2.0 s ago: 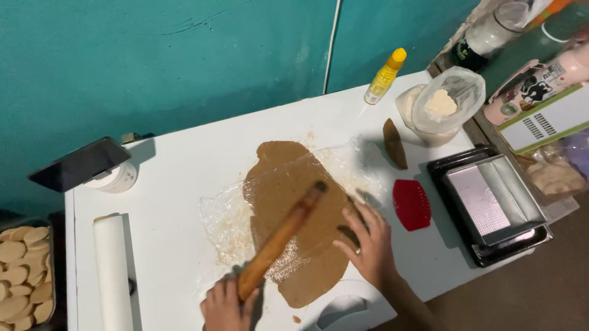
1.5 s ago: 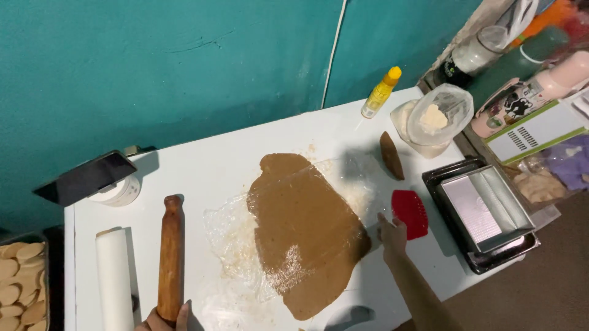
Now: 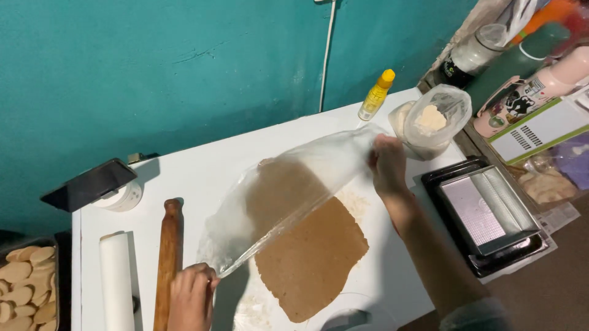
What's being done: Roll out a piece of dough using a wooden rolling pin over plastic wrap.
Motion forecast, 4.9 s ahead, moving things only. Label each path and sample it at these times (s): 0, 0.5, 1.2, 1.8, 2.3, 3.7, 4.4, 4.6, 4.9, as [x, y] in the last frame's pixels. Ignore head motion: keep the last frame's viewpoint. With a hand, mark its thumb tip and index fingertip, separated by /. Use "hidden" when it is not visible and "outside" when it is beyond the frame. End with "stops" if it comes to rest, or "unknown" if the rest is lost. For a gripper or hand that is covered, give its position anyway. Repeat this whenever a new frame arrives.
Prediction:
wooden rolling pin: [169, 262] [169, 262] [169, 262] [169, 262] [169, 262] [306, 310] [303, 304] [303, 305] [288, 276]
clear plastic wrap sheet: [281, 198] [306, 231] [300, 265] [303, 274] [302, 275] [297, 282] stops
left hand: [213, 279]/[209, 278] [241, 322]/[246, 313] outside [316, 281]/[300, 258] [298, 278]/[274, 259] outside/[269, 310] [277, 323]/[255, 298] outside/[258, 314] [271, 289]/[246, 268]
right hand: [381, 140]/[381, 151] [403, 197]/[407, 204] [398, 240]/[404, 249] [313, 275]/[310, 248] [331, 249]/[337, 221] [345, 303]/[336, 270] [330, 292]/[334, 253] [338, 308]/[342, 268] [320, 251]/[322, 223]

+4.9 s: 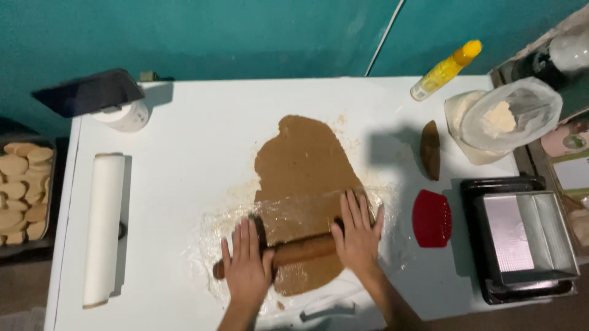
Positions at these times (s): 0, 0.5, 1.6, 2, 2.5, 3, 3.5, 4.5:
wooden rolling pin: [296, 251] [289, 216] [304, 270] [342, 252] [332, 194] [342, 251] [327, 254] [167, 198]
clear plastic wrap sheet: [294, 248] [294, 248] [294, 248] [294, 248] [294, 248] [294, 248] [294, 248] [302, 238]
left hand: [273, 256]/[250, 228] [256, 207]/[237, 184] [270, 295]/[265, 267] [318, 270]/[310, 243] [298, 154]/[289, 132] [331, 272]/[317, 240] [300, 280]/[289, 250] [215, 221]/[202, 199]
right hand: [335, 230]/[345, 201] [321, 185]/[330, 158] [347, 278]/[349, 253] [388, 253]/[389, 230] [384, 143]/[387, 123] [392, 256]/[395, 228] [385, 257]/[388, 234] [378, 191]/[381, 188]

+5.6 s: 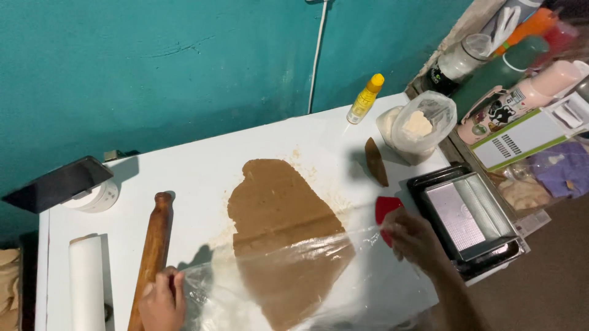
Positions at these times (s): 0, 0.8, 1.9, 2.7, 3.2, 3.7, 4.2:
wooden rolling pin: [152, 264] [152, 264] [147, 268] [263, 252] [255, 236] [258, 247] [242, 193]
clear plastic wrap sheet: [294, 283] [277, 226] [263, 219] stops
left hand: [181, 274]/[176, 274] [186, 223]/[184, 218] [173, 288]/[140, 282] [249, 262]/[229, 240] [228, 233]/[207, 214] [231, 263]/[213, 241] [201, 161]/[185, 145]
right hand: [386, 229]/[386, 232] [330, 161]/[332, 159] [311, 206]/[317, 183] [294, 236]/[290, 211] [279, 211]/[282, 183] [290, 231]/[293, 203] [265, 140]/[269, 124]

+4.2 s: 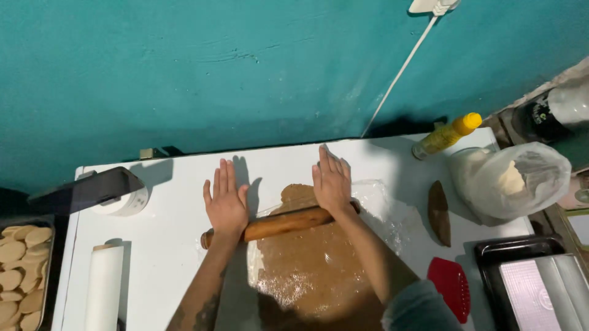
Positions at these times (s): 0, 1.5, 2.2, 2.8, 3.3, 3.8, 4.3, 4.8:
wooden rolling pin: [281, 223] [337, 252] [362, 330] [174, 321] outside stops
clear plastic wrap sheet: [299, 248] [299, 248] [299, 248] [299, 248] [297, 256] [285, 252] [308, 225] [315, 271]
left hand: [242, 187]/[227, 166] [316, 235]/[300, 208] outside/[317, 299] outside outside [240, 325]/[241, 315] [196, 314]/[199, 312] outside
right hand: [317, 170]/[325, 149] [377, 229]/[381, 205] outside/[424, 310] [389, 253]/[387, 254] [377, 237]/[379, 243] [369, 203]/[371, 207] [402, 174]/[403, 176] [426, 244]/[433, 253]

